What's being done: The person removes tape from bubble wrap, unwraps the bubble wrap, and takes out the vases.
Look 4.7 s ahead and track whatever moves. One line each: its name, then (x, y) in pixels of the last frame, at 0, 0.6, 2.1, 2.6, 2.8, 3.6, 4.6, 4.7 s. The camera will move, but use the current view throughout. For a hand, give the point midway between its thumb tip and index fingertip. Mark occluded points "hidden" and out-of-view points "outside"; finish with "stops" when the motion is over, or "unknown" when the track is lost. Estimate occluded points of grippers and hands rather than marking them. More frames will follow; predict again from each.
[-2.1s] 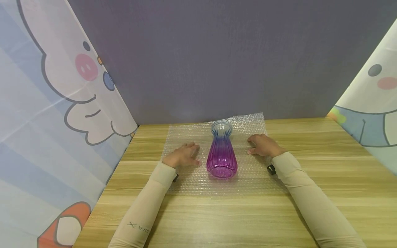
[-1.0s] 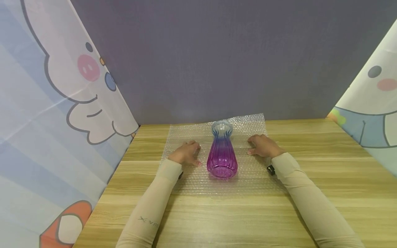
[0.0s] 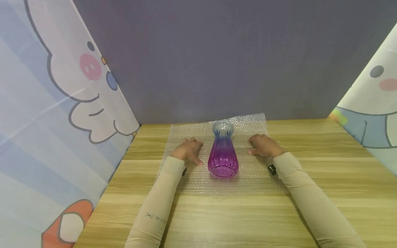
right hand: (251, 148) (240, 143) (225, 147) (225, 147) (225, 147) (226, 147) stops

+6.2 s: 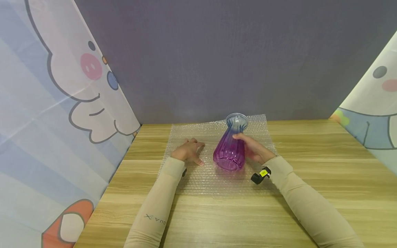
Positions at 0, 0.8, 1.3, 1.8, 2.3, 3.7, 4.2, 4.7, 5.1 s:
blue and purple ribbed glass vase: (231, 143) (232, 143) (233, 142) (233, 142) (234, 140) (239, 136) (241, 135) stops
right hand: (232, 138) (233, 138) (234, 137) (234, 137) (236, 135) (241, 131) (242, 130) stops

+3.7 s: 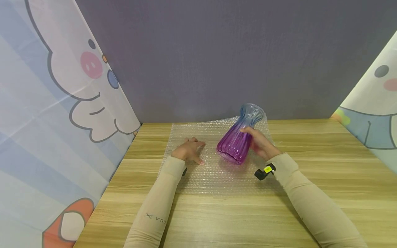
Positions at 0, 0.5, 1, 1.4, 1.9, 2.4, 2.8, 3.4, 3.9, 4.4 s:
blue and purple ribbed glass vase: (240, 136) (241, 134) (241, 134) (242, 133) (244, 132) (246, 130) (247, 129) (248, 128) (251, 127) (252, 125)
right hand: (241, 131) (243, 129) (243, 128) (244, 128) (245, 127) (248, 125) (249, 123) (252, 121) stops

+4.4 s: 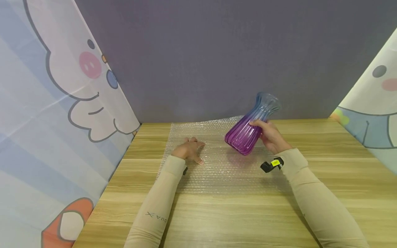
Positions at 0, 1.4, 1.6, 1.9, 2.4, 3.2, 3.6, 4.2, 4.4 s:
blue and purple ribbed glass vase: (251, 125) (256, 122) (258, 122) (258, 121) (259, 120) (261, 120) (262, 119) stops
right hand: (254, 119) (259, 117) (259, 117) (259, 117) (260, 117) (262, 116) stops

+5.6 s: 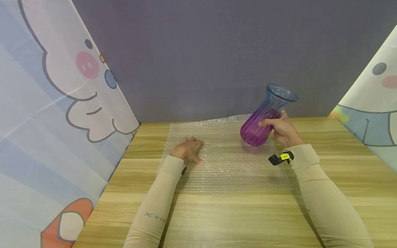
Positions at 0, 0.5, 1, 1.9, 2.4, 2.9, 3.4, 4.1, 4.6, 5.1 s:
blue and purple ribbed glass vase: (267, 116) (268, 116) (269, 116) (272, 115) (275, 114) (276, 113) (279, 112) (282, 112) (285, 111) (289, 111)
right hand: (267, 116) (269, 116) (270, 116) (273, 116) (275, 115) (276, 115) (280, 115) (284, 114) (288, 114) (292, 114)

